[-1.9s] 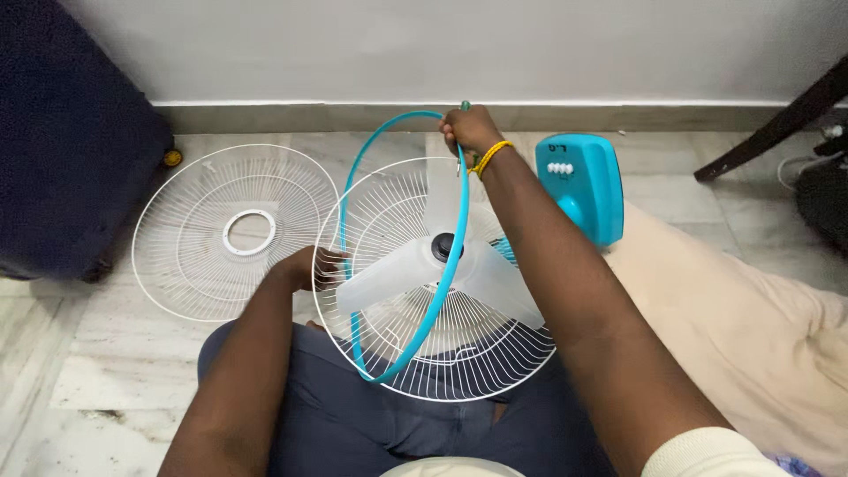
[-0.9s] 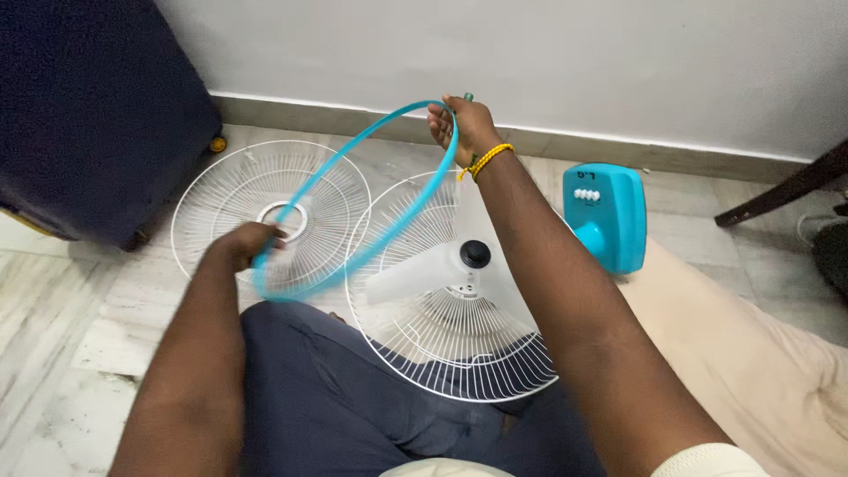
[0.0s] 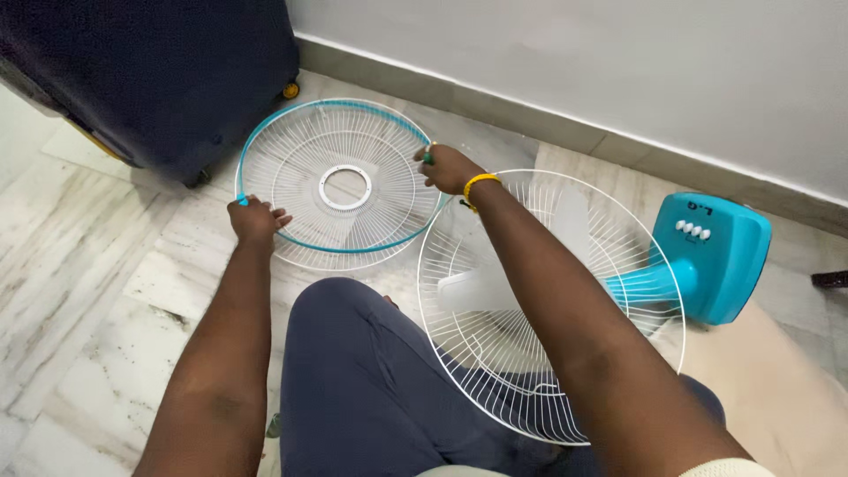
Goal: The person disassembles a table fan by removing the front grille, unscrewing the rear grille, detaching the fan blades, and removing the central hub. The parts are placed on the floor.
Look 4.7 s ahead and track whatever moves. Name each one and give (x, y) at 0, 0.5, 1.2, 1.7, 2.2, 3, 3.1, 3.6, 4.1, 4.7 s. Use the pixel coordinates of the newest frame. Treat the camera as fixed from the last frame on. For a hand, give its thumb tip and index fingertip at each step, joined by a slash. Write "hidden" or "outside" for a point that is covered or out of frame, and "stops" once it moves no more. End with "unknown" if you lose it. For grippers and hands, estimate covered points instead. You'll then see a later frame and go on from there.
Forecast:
teal plastic ring: (342, 176) (355, 177) (365, 189) (374, 180) stops
green screwdriver: (428, 158) (415, 170) (581, 130) (689, 227) (667, 257) (662, 266) (667, 268) (674, 272) (673, 239) (632, 233)
teal table fan body with white rear grille: (603, 291) (603, 291) (603, 291) (603, 291) (605, 294) (591, 292) (596, 293) (597, 290) (619, 301) (619, 301)
left hand: (256, 198)/(253, 198) (268, 206)/(245, 204) (399, 129)/(387, 114) (501, 180)/(483, 159) (460, 226)/(461, 224) (453, 199)/(456, 184) (454, 201)/(461, 184) (461, 192)/(464, 177) (524, 194)/(523, 174) (597, 213)/(596, 206)
right hand: (420, 169)/(414, 160) (410, 177)/(415, 170) (579, 141)/(566, 135) (674, 226)/(686, 234) (661, 265)/(662, 271) (655, 274)/(656, 270) (660, 275)/(651, 268) (668, 277)/(659, 269) (659, 237)/(652, 241) (648, 241)/(642, 232)

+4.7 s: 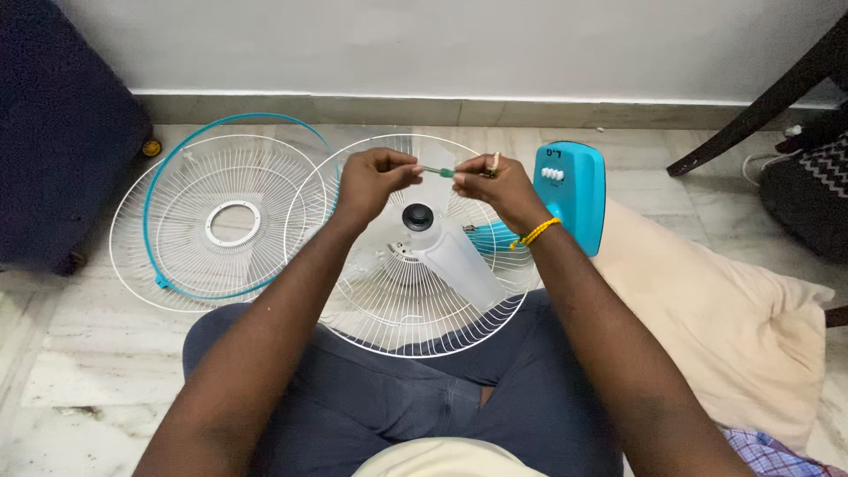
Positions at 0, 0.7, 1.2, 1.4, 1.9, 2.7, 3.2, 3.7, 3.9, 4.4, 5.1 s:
green screwdriver: (449, 174) (302, 152) (193, 221) (193, 244) (199, 256) (277, 185) (337, 131) (499, 133) (496, 130) (473, 151) (483, 160)
left hand: (414, 166)/(416, 161) (304, 160)/(303, 150) (198, 225)/(203, 223) (205, 250)/(206, 248) (208, 259)/(207, 258) (229, 228)/(238, 227) (330, 125)/(328, 124) (473, 108)/(467, 93) (469, 110)/(470, 109) (456, 134)/(446, 140) (444, 115)/(437, 121)
right hand: (461, 176)/(458, 171) (311, 180)/(315, 161) (214, 242)/(217, 230) (207, 272)/(217, 265) (215, 276)/(232, 272) (244, 242)/(241, 235) (341, 144)/(344, 140) (503, 142)/(502, 126) (502, 142)/(507, 133) (481, 159)/(485, 155) (492, 156)/(489, 155)

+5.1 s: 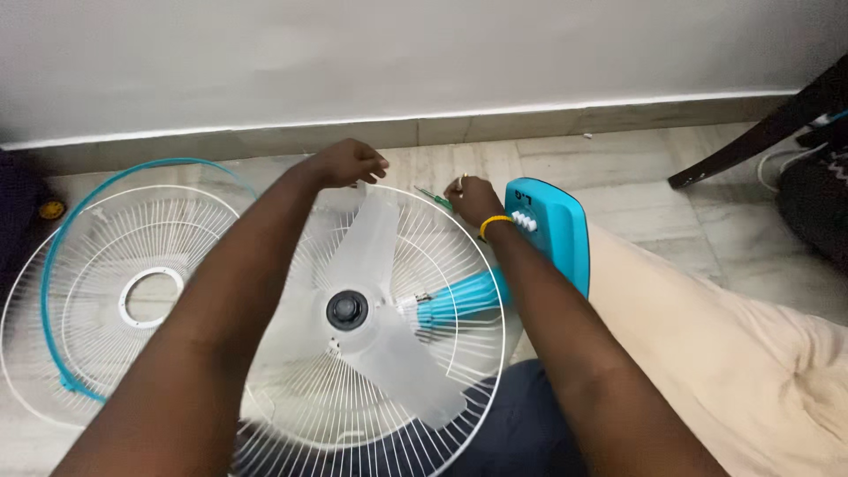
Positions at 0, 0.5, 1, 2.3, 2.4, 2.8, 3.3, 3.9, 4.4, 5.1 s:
green screwdriver: (441, 201) (431, 217) (415, 244) stops
left hand: (386, 162)/(381, 166) (339, 241)/(348, 211) (359, 339)/(356, 263) (357, 344)/(361, 251) (358, 345)/(361, 252) (358, 345)/(360, 249) (360, 342)/(351, 240) (359, 346)/(354, 240) (358, 345)/(357, 239) (359, 345)/(359, 251)
right hand: (451, 195)/(448, 193) (365, 257)/(364, 242) (346, 304)/(357, 276) (353, 320)/(362, 283) (349, 319)/(358, 285) (356, 323)/(353, 275) (351, 312)/(372, 282) (368, 306)/(358, 283) (350, 317)/(374, 279) (356, 322)/(357, 283)

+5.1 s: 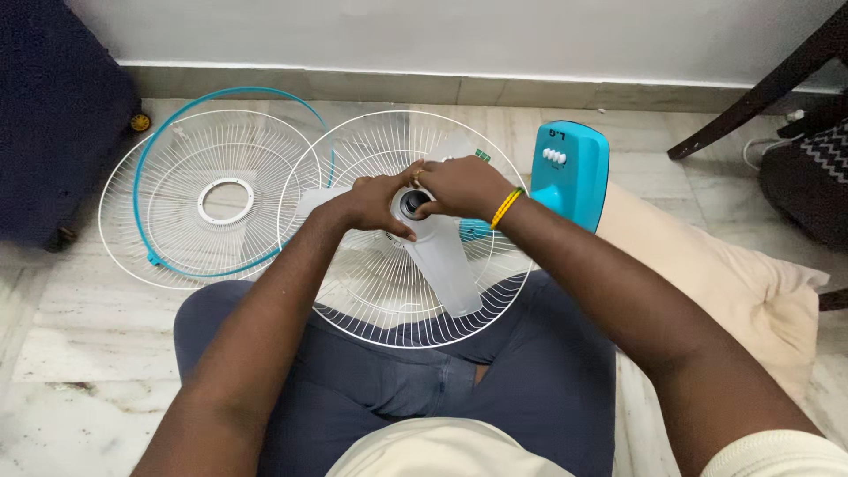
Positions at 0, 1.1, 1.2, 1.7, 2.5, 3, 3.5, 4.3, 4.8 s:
right hand: (419, 214)/(421, 185) (408, 205)/(427, 194) (406, 205)/(437, 196) (415, 206)/(419, 196) (411, 205)/(416, 185) (408, 207)/(430, 193) (415, 211)/(429, 198) (413, 200)/(409, 184) (416, 212)/(429, 195)

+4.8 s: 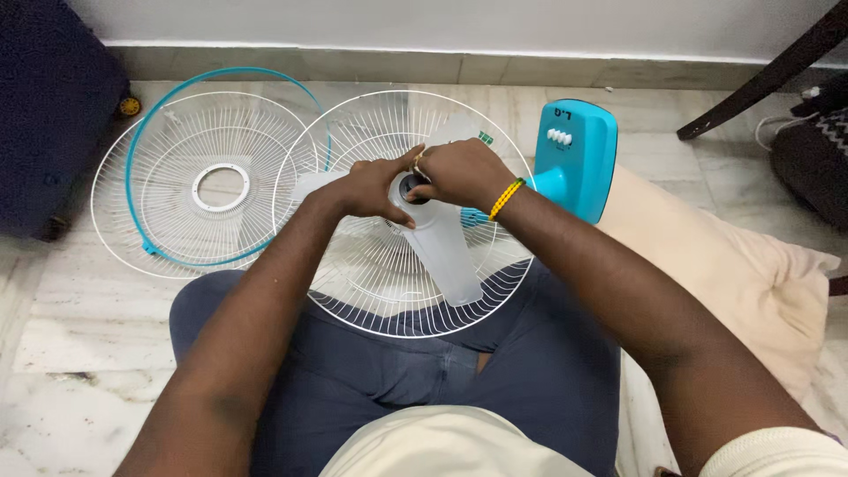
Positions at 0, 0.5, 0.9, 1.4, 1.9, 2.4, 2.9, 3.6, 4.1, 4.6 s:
black hub knob: (415, 188) (415, 188) (416, 189) (418, 188) (415, 188) (417, 188) (415, 188) (419, 188) (433, 216) (437, 231)
left hand: (413, 232)/(423, 145) (409, 229)/(415, 174) (411, 230)/(421, 159) (411, 231)/(414, 168) (413, 232)/(422, 144) (413, 231)/(421, 143) (410, 232)/(420, 143) (410, 234)/(422, 152) (409, 233)/(419, 145) (414, 229)/(420, 142)
right hand: (417, 199)/(431, 182) (408, 177)/(412, 161) (399, 176)/(409, 170) (424, 157)/(395, 141) (424, 197)/(428, 184) (422, 199)/(450, 185) (416, 197)/(435, 179) (420, 202)/(422, 181) (416, 199)/(432, 169) (443, 255)/(422, 228)

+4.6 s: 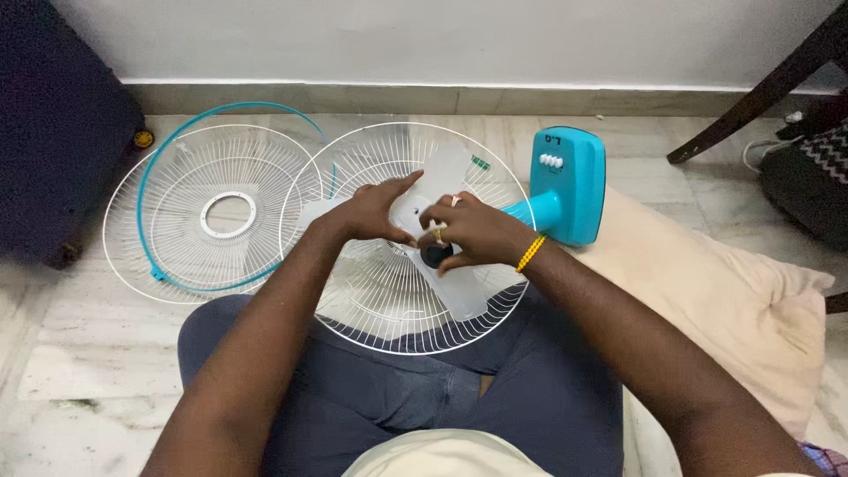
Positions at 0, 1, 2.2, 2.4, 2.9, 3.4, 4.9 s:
black hub knob: (436, 253) (326, 154) (262, 232) stops
left hand: (414, 252)/(420, 169) (333, 164)/(333, 149) (258, 233)/(253, 239) (260, 229)/(248, 234) (318, 139)/(322, 127) (424, 212)/(408, 190) (404, 184)/(406, 209)
right hand: (443, 276)/(423, 251) (343, 187)/(342, 161) (273, 197)/(280, 194) (302, 184)/(304, 182) (427, 173)/(429, 172) (444, 193)/(462, 193) (428, 220)/(428, 208)

